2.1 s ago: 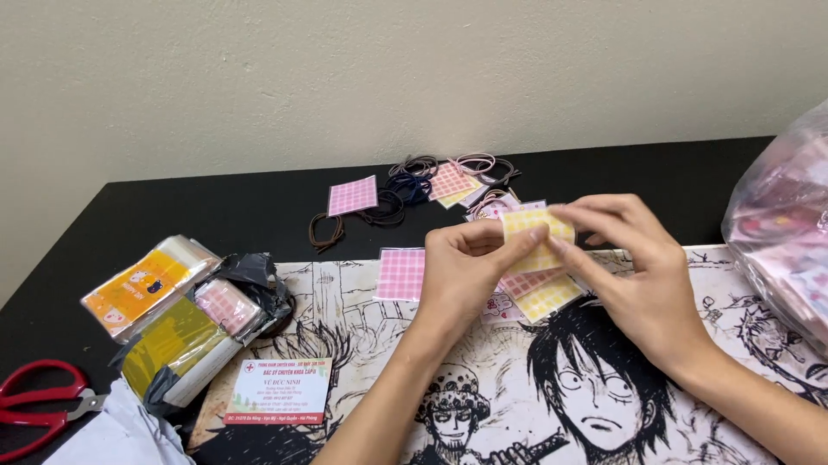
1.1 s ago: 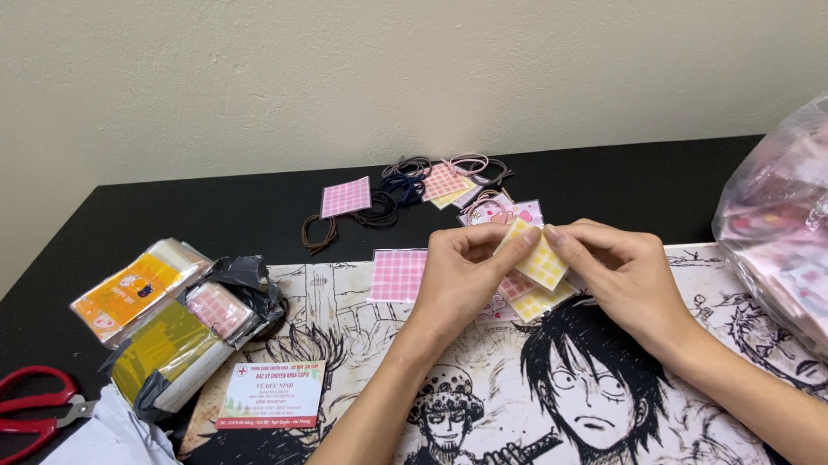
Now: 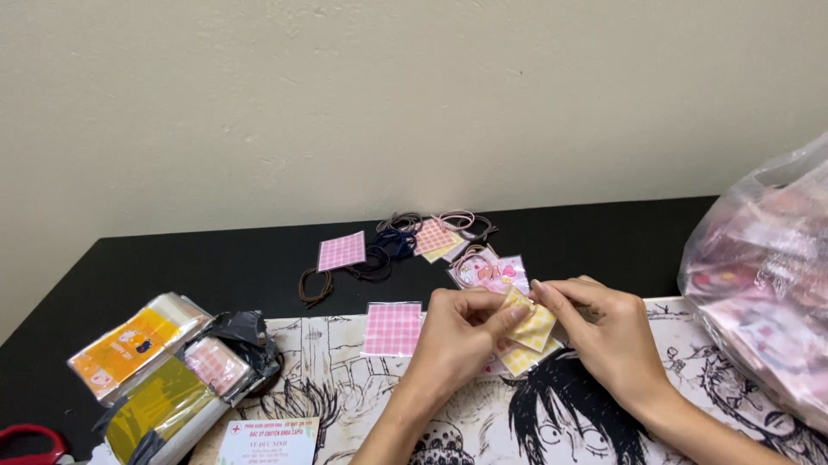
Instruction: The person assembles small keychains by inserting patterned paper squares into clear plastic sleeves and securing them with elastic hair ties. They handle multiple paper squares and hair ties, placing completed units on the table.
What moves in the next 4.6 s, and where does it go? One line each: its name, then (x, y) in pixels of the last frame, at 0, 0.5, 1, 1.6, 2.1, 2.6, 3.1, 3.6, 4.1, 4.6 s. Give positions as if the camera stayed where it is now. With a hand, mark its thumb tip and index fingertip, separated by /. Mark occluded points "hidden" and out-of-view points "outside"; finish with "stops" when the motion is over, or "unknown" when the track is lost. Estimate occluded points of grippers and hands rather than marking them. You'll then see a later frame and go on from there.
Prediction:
yellow gingham sleeve: (528, 319) (501, 306) (448, 278) (456, 295) (470, 301) (503, 328) (511, 340) (502, 334) (496, 325) (503, 315)
pink gingham sleeve with cartoon front: (501, 275) (501, 275) (515, 276) (531, 277) (574, 305) stops
pink elastic hair tie: (474, 267) (474, 267) (500, 265) (534, 263) (513, 342) (534, 306) (531, 319) (517, 314) (514, 291) (539, 284)
left hand: (529, 308)/(531, 316) (516, 293)/(511, 265) (455, 257)/(474, 265) (463, 260)/(474, 258) (481, 267)/(489, 269) (517, 303)/(518, 286) (524, 314)/(519, 302) (520, 312)/(512, 288) (514, 303)/(510, 284) (523, 301)/(519, 285)
right hand: (542, 295)/(530, 290) (547, 270)/(528, 289) (470, 268)/(464, 259) (538, 252)/(538, 243) (521, 338)/(505, 321) (532, 291)/(526, 279) (516, 299)/(517, 284) (515, 301)/(516, 299) (499, 316)/(502, 296) (535, 282)/(519, 283)

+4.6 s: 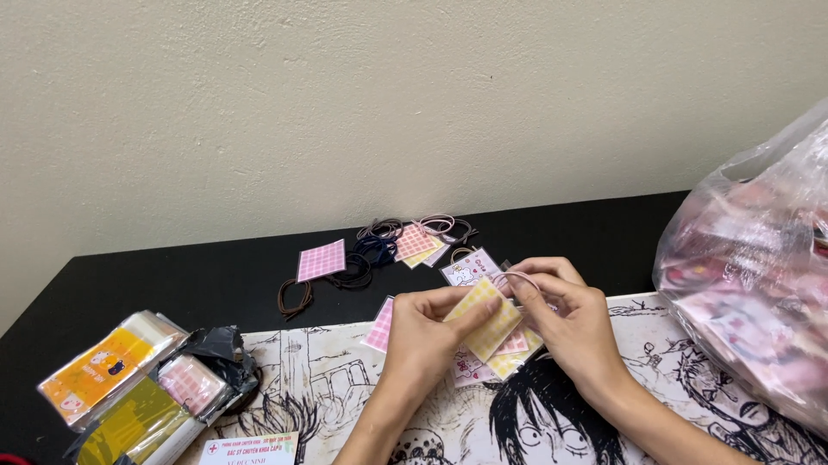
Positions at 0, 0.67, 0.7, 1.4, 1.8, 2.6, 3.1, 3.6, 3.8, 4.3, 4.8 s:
yellow gingham sleeve: (484, 319) (478, 289) (476, 289) (487, 278) (489, 277) (482, 274) (485, 303) (482, 295) stops
left hand: (501, 305)/(498, 289) (486, 296)/(485, 280) (486, 294)/(485, 279) (486, 292)/(485, 278) (484, 292)/(485, 283) (475, 285)/(476, 281) (495, 297)/(498, 288) (492, 297)/(494, 283) (497, 298)/(500, 287) (495, 302)/(497, 287) (487, 287)/(497, 286)
right hand: (514, 285)/(499, 287) (506, 295)/(493, 280) (505, 295)/(491, 281) (501, 304)/(483, 285) (498, 308)/(482, 289) (504, 302)/(493, 276) (518, 283)/(507, 267) (525, 275)/(510, 282) (520, 281)/(511, 278) stops

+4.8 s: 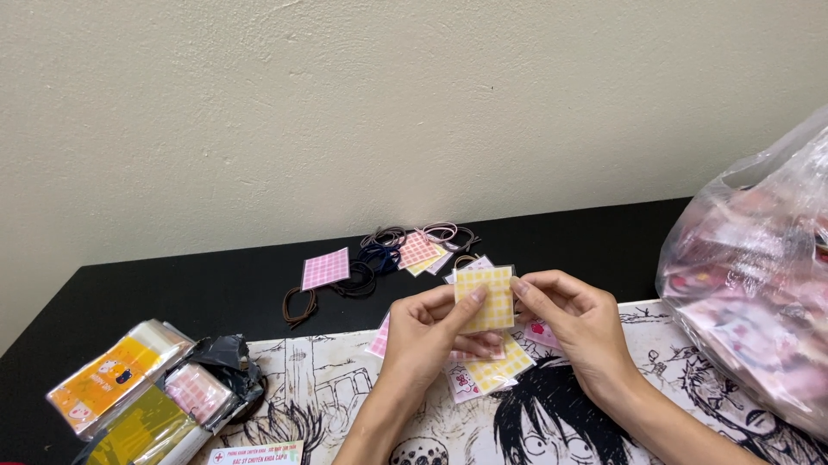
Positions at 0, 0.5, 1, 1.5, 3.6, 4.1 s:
left hand: (487, 295)/(498, 294) (483, 292)/(495, 295) (494, 303)/(496, 296) (475, 287)/(496, 298) (482, 301)/(492, 315) (445, 269)/(472, 290)
right hand: (518, 290)/(512, 287) (519, 288)/(517, 285) (511, 299)/(498, 294) (513, 296)/(501, 294) outside (527, 333)/(573, 344)

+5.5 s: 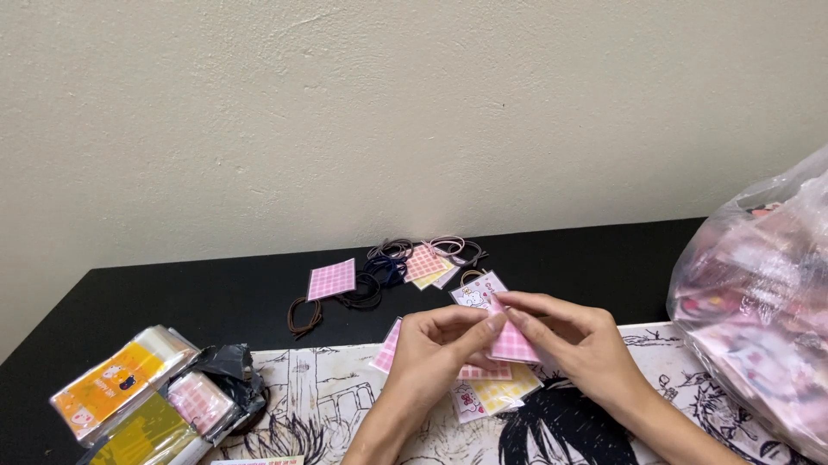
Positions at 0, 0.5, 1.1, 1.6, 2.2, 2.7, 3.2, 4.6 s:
pink gingham sleeve with cartoon front: (512, 335) (510, 330) (491, 328) (490, 340) (503, 339) (517, 339) (487, 339) (480, 345)
pale pink knotted hair tie: (445, 245) (445, 245) (445, 245) (445, 245) (445, 245) (445, 245) (445, 245) (563, 298)
left hand: (504, 323)/(507, 316) (503, 333)/(503, 298) (489, 332)/(467, 273) (497, 329)/(482, 289) (499, 335)/(491, 295) (504, 340)/(494, 297) (501, 322)/(509, 309) (492, 321)/(490, 312)
right hand: (517, 323)/(499, 295) (515, 333)/(499, 311) (520, 327)/(518, 287) (508, 344)/(499, 322) (517, 335)/(511, 314) (543, 307)/(534, 295) (514, 241)/(499, 239) (569, 301)/(583, 276)

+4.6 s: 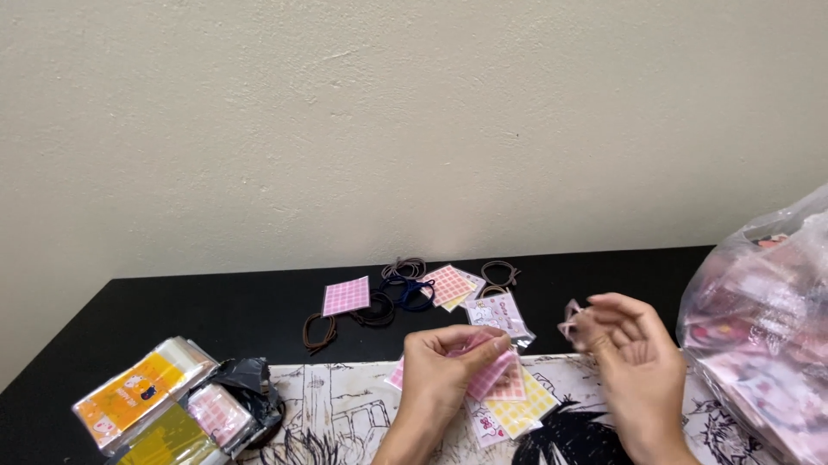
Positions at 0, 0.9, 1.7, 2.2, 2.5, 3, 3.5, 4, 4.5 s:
pink gingham sleeve with cartoon front: (489, 367) (493, 372) (492, 368) (483, 360) (498, 335) (491, 338) (504, 321) stops
pale pink knotted hair tie: (573, 323) (512, 365) (519, 350) (519, 341) (532, 325) (530, 348) (540, 340) hidden hidden
left hand: (504, 343)/(502, 335) (522, 361)/(512, 339) (523, 360)/(516, 343) (510, 340)/(512, 328) (510, 346)/(506, 321) (504, 344)/(506, 329) (499, 338)/(499, 320) (496, 335)/(496, 322) (503, 337)/(508, 328)
right hand: (579, 326)/(593, 302) (512, 361)/(516, 328) (524, 336)/(501, 361) (502, 365)/(500, 344) (523, 349)/(517, 326) (510, 358)/(491, 343) (519, 352)/(512, 328) (512, 360)/(496, 352) (499, 372)/(484, 345)

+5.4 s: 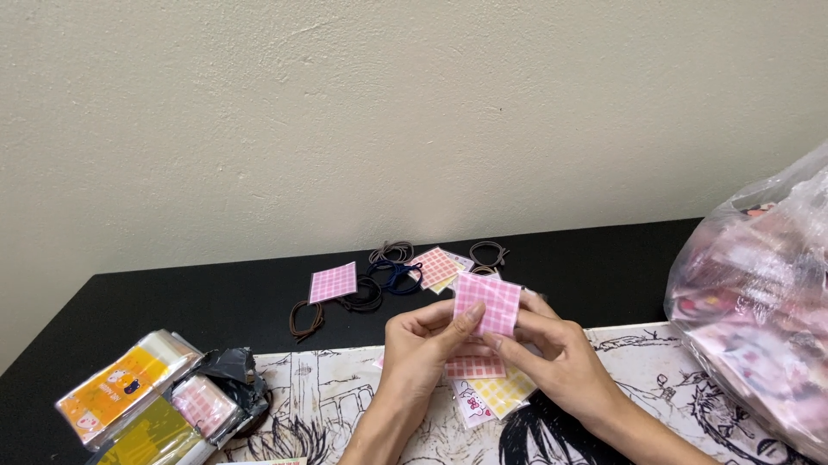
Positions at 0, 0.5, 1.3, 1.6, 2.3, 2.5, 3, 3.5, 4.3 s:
pink gingham sleeve with cartoon front: (486, 305) (492, 306) (491, 302) (496, 330) (489, 320) (489, 321) (490, 321) (488, 322) (485, 334)
left hand: (482, 312)/(489, 305) (477, 302)/(498, 310) (478, 312)/(478, 300) (512, 339)/(512, 315) (501, 331)/(500, 308) (501, 331)/(499, 307) (499, 323)/(500, 307) (488, 315)/(497, 304) (495, 317)/(499, 317)
right hand: (494, 343)/(474, 315) (489, 346)/(470, 320) (513, 319)/(512, 273) (515, 316)/(509, 296) (522, 307)/(514, 298) (522, 305)/(512, 300) (521, 306)/(511, 300) (519, 306)/(511, 300) (512, 318)/(502, 312)

